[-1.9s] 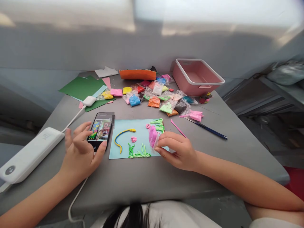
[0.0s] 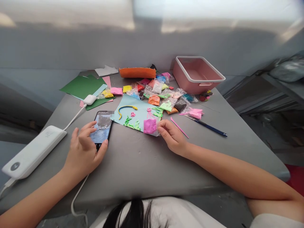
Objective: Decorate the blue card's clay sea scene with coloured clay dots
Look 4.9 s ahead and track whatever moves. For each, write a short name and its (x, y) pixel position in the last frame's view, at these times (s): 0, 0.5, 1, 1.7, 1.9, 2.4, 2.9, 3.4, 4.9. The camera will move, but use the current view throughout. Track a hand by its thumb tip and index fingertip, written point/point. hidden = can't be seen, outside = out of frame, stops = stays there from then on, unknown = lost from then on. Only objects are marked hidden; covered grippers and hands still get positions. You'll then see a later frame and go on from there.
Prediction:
small bag of magenta-pink clay: (151, 127) (150, 127) (151, 128) (151, 127) (149, 122) (142, 118) (142, 122) stops
blue card with clay sea scene: (138, 115) (138, 115) (137, 114) (140, 124) (136, 122) stops
left hand: (105, 139)/(100, 132) (106, 143)/(101, 136) (137, 147)/(134, 130) (142, 152)/(138, 133) (139, 135)/(137, 126) (142, 124)/(134, 131) (140, 129)/(138, 136) (117, 121)/(121, 124) (98, 115)/(103, 114)
right hand: (159, 128)/(159, 132) (159, 129)/(158, 133) (160, 129)/(159, 134) (160, 125)/(161, 130) (156, 121)/(158, 127) (141, 127)/(144, 133) (141, 133)/(142, 135) (144, 129)/(145, 132) (147, 126)/(148, 130)

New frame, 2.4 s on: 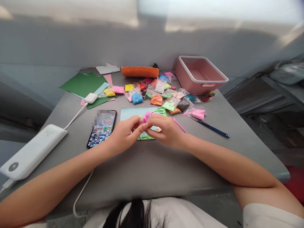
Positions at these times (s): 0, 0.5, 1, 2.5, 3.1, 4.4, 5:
small bag of magenta-pink clay: (147, 118) (146, 123) (145, 124) (147, 123) (147, 123) (149, 125) (151, 120)
left hand: (147, 124)/(138, 132) (144, 130)/(142, 137) (120, 121)/(124, 124) (101, 114)/(105, 113) (105, 119)/(108, 113) (146, 133)/(141, 140) (146, 133)/(145, 138)
right hand: (145, 127)/(148, 133) (146, 133)/(146, 136) (149, 130)/(150, 133) (152, 126)/(154, 131) (152, 126)/(154, 131) (147, 137)/(150, 140) (151, 131)/(150, 136)

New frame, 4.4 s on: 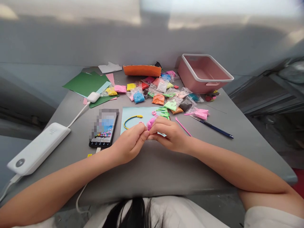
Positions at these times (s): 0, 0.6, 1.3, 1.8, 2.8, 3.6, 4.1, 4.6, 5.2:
small bag of magenta-pink clay: (151, 124) (152, 120) (154, 120) (153, 120) (151, 120) (154, 119) (154, 122) (153, 123) (149, 123)
left hand: (147, 132)/(143, 140) (147, 133)/(146, 138) (108, 118)/(94, 107) (110, 115)/(97, 106) (99, 118)/(88, 105) (148, 128)/(145, 134) (107, 137)/(103, 130) (104, 142)/(97, 135) (104, 144)/(96, 137)
right hand: (148, 136)/(151, 139) (153, 131)/(151, 135) (157, 123)/(155, 128) (157, 123)/(155, 127) (158, 123)/(157, 127) (154, 129)/(153, 134) (156, 126)/(157, 132) stops

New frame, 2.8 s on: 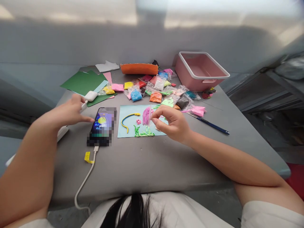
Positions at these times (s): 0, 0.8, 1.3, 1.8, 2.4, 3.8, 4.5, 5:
left hand: (96, 117)/(85, 104) (143, 125)/(141, 131) (104, 135)/(99, 127) (101, 140)/(94, 132) (101, 141)/(92, 135) unknown
right hand: (154, 120)/(152, 123) (150, 125)/(149, 130) (152, 123)/(152, 129) (152, 123)/(152, 128) (153, 123)/(152, 128) (153, 123)/(153, 128) (150, 126)/(149, 130) (148, 129)/(148, 133)

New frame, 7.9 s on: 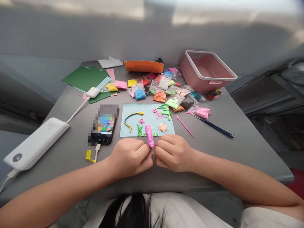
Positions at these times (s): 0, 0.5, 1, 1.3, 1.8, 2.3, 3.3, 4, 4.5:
small bag of magenta-pink clay: (150, 136) (149, 136) (149, 139) (150, 137) (152, 148) (146, 142) (151, 169) (145, 168) (141, 170)
left hand: (149, 150)/(142, 161) (148, 151)/(141, 161) (149, 152)/(142, 162) (147, 151)/(141, 161) (154, 155)/(157, 136) (144, 142)/(145, 134) (162, 162)/(155, 178) (161, 195)/(149, 175) (154, 178)/(146, 177)
right hand: (155, 152)/(162, 160) (153, 153)/(160, 161) (152, 153)/(160, 161) (158, 148)/(163, 158) (160, 148)/(161, 157) (153, 141)/(153, 143) (167, 161)/(166, 166) (159, 186)/(148, 169) (154, 188)/(143, 168)

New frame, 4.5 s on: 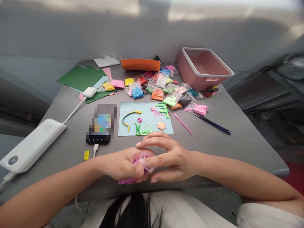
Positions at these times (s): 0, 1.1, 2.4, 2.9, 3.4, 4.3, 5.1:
small bag of magenta-pink clay: (139, 168) (142, 163) (144, 147) (146, 141) (148, 143) (152, 144) (151, 139)
left hand: (151, 176)/(145, 175) (158, 171)/(148, 161) (146, 136)/(149, 140) (154, 143)/(150, 137) (148, 134)/(145, 134) (150, 138)/(148, 140) (151, 138)/(147, 137)
right hand: (152, 186)/(141, 167) (148, 167)/(144, 154) (155, 142)/(152, 145) (153, 138)/(155, 140) (154, 132)/(155, 135) (151, 139)/(152, 141) (149, 135)/(151, 138)

